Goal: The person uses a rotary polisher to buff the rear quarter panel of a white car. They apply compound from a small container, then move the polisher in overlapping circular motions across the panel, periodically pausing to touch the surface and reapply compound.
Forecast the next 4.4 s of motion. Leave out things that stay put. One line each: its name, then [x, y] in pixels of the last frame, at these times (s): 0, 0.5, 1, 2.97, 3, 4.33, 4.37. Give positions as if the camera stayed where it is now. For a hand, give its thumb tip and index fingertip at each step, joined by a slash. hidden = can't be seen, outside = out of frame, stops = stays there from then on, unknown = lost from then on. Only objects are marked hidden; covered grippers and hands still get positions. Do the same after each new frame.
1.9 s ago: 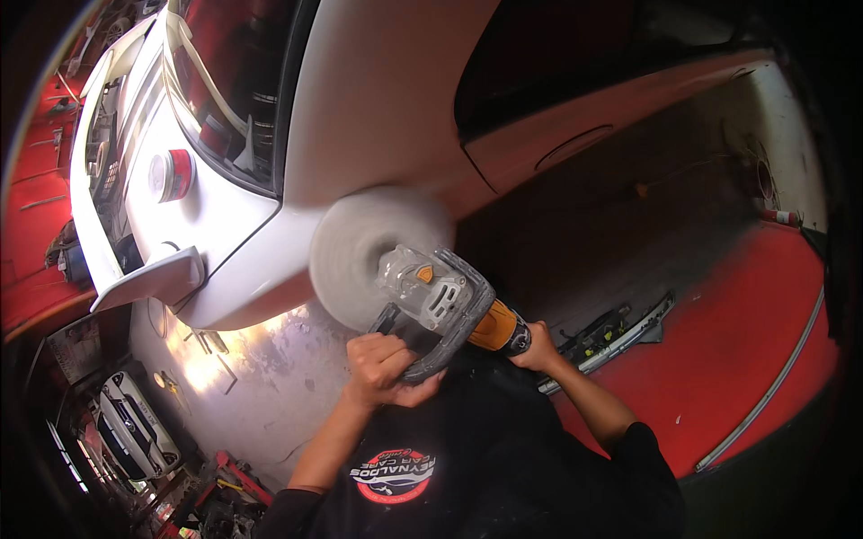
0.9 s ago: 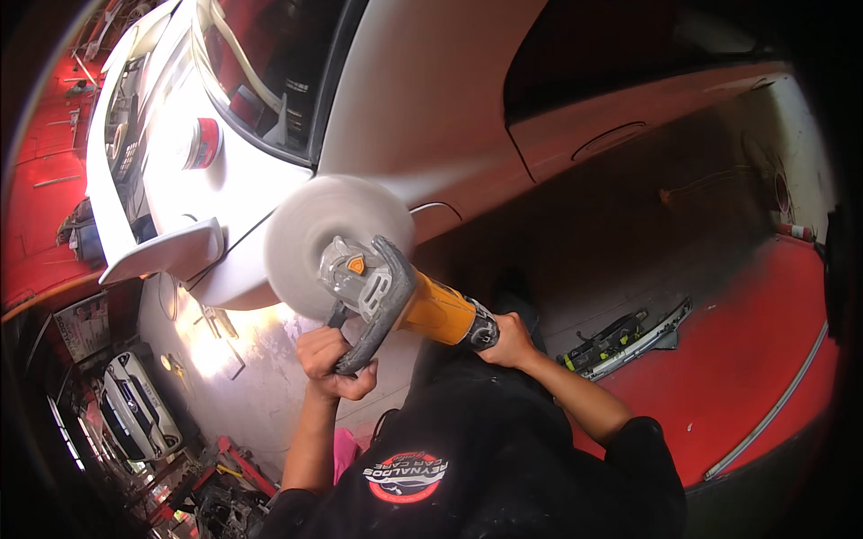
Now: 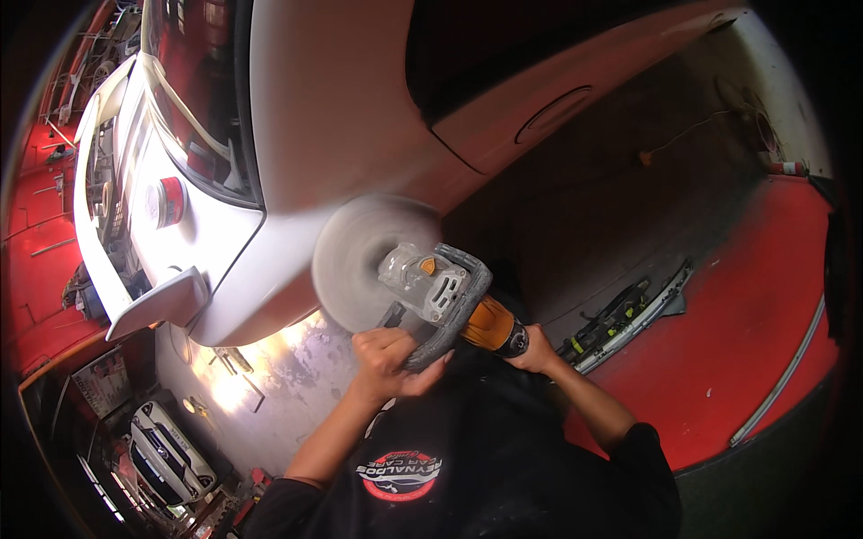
orange rotary polisher with wool pad: [429, 287] [510, 213] [326, 322] [334, 295] [325, 302] [345, 285] [337, 290]
left hand: [444, 354]/[413, 356] [524, 281]/[496, 277] [314, 385]/[291, 383] [340, 331]/[326, 342] [324, 336]/[311, 348] [321, 353]/[307, 346] [316, 356]/[301, 351]
right hand: [501, 353]/[503, 339] [536, 315]/[541, 300] [416, 368]/[420, 359] [452, 334]/[454, 322] [442, 336]/[444, 325] [423, 366]/[429, 357] [413, 368]/[420, 359]

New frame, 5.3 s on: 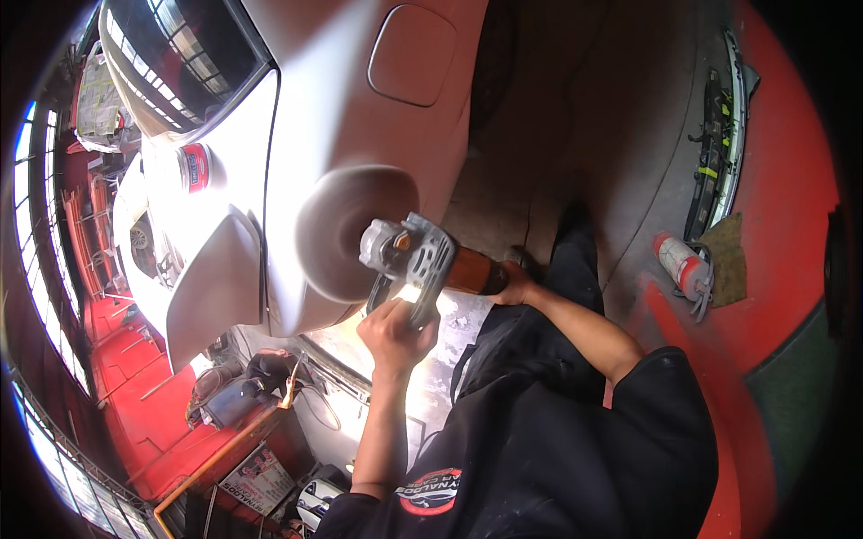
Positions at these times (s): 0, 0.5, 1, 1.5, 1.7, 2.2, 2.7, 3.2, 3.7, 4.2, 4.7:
orange rotary polisher with wool pad: [415, 256] [415, 227] [408, 257] [400, 236] [403, 258] [420, 221] [371, 340] [436, 244] [439, 240] [396, 337] [419, 305]
left hand: [427, 309]/[412, 322] [435, 287]/[418, 295] [427, 314]/[414, 324] [452, 281]/[423, 296] [454, 293]/[425, 313] [469, 271]/[440, 288] [400, 390]/[387, 394] [470, 300]/[453, 301] [467, 298]/[447, 305] [409, 391]/[396, 400] [434, 361]/[418, 368]
right hand: [484, 292]/[480, 278] [480, 282]/[474, 265] [472, 300]/[464, 288] [473, 294]/[469, 284] [479, 304]/[475, 294] [483, 279]/[476, 265] [452, 334]/[446, 323] [491, 288]/[479, 268] [493, 283]/[483, 269] [469, 334]/[463, 325] [491, 313]/[486, 303]

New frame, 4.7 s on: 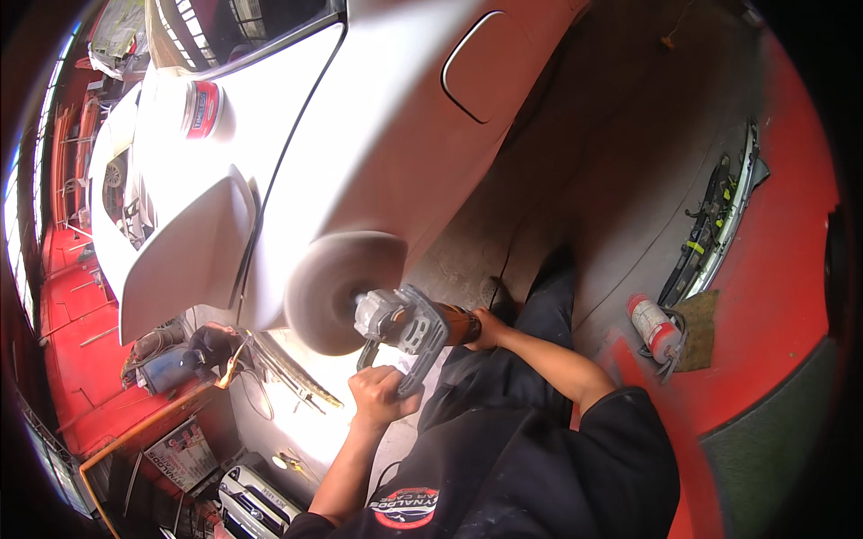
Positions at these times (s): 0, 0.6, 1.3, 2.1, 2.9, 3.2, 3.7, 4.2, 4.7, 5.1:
orange rotary polisher with wool pad: [398, 321] [469, 239] [441, 291] [386, 371] hidden hidden hidden hidden hidden hidden
left hand: [410, 385]/[394, 390] [506, 302]/[485, 303] [452, 372]/[428, 376] [391, 378]/[390, 380] unknown
right hand: [464, 341]/[461, 330] [527, 299]/[521, 278] [516, 313]/[509, 298] [307, 241]/[286, 213] [231, 133]/[210, 119] [231, 139]/[209, 125] [253, 117]/[238, 77] [482, 99]/[513, 79] [453, 106]/[495, 82] [428, 122]/[474, 86]

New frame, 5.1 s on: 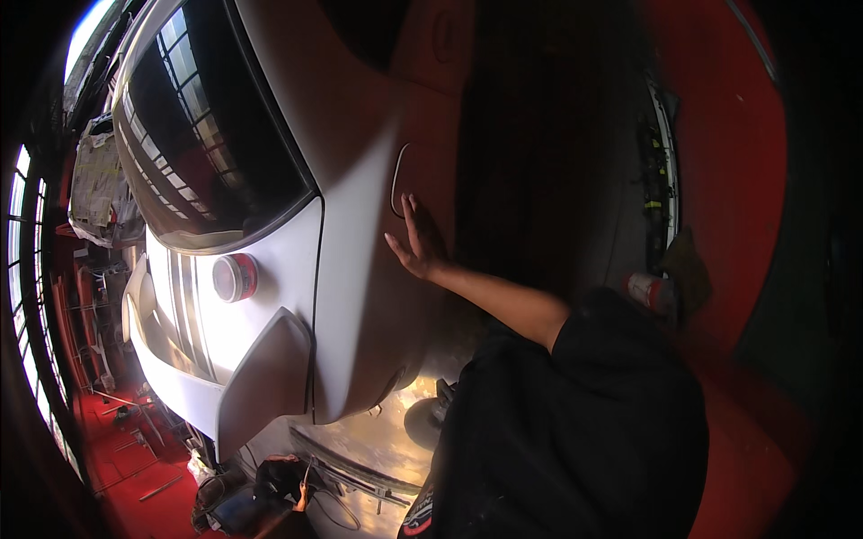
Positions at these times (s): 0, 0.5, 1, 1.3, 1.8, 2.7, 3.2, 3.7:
orange rotary polisher with wool pad: hidden hidden hidden [447, 400] [477, 393] [454, 445] [483, 380] [489, 366]
right hand: [391, 234]/[411, 192] [399, 196]/[422, 158] [394, 257]/[413, 212] [406, 279]/[411, 229] [429, 342]/[422, 350] [537, 367]/[544, 377] [560, 305]/[577, 314] [574, 310]/[580, 302]

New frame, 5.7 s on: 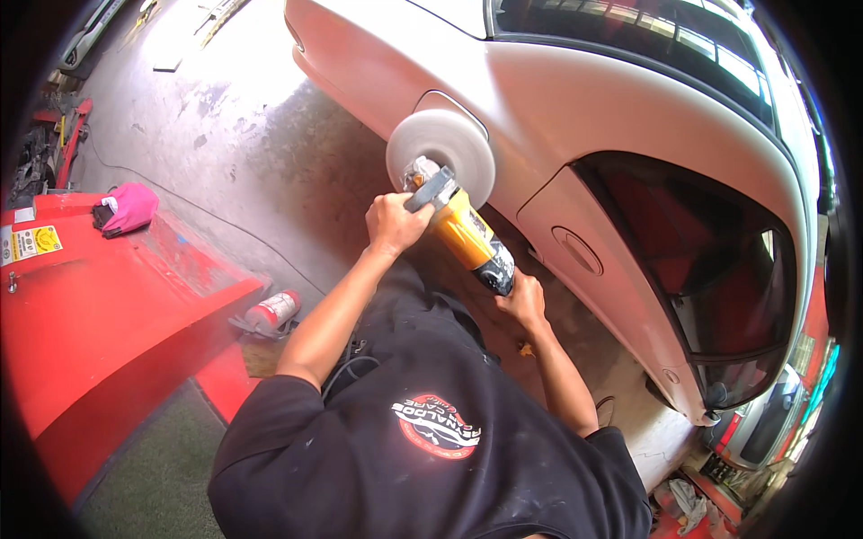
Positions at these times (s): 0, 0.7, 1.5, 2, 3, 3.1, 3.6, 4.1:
orange rotary polisher with wool pad: [448, 205] [456, 202] [442, 186] [453, 217] [440, 173] [432, 173] [451, 216] [410, 184]
left hand: [428, 205]/[418, 205] [433, 204]/[420, 209] [419, 186]/[409, 189] [434, 221]/[426, 225] [434, 168]/[417, 173] [430, 168]/[413, 173] [439, 217]/[428, 223] [400, 188]/[391, 193]
right hand: [499, 295]/[506, 276] [514, 291]/[521, 272] [505, 279]/[514, 261] [518, 290]/[526, 274] [496, 254]/[499, 237] [493, 251]/[497, 233] [510, 277]/[513, 260] [475, 244]/[480, 229]

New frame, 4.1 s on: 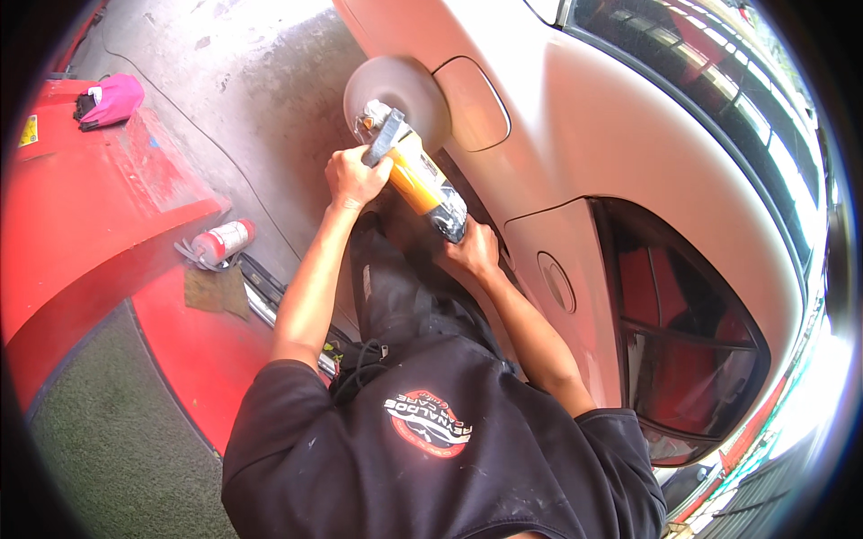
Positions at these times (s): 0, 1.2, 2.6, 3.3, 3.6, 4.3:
orange rotary polisher with wool pad: [402, 155] [408, 159] [463, 195] [423, 185] [439, 180] [430, 195]
left hand: [388, 158]/[377, 160] [396, 165]/[383, 165] [462, 206]/[440, 198] [419, 182]/[399, 180] [430, 179]/[408, 177] [411, 195]/[401, 196]
right hand: [452, 241]/[463, 226] [461, 244]/[471, 227] [491, 290]/[498, 273] [469, 281]/[480, 264] [478, 289]/[490, 268] [476, 288]/[492, 274]

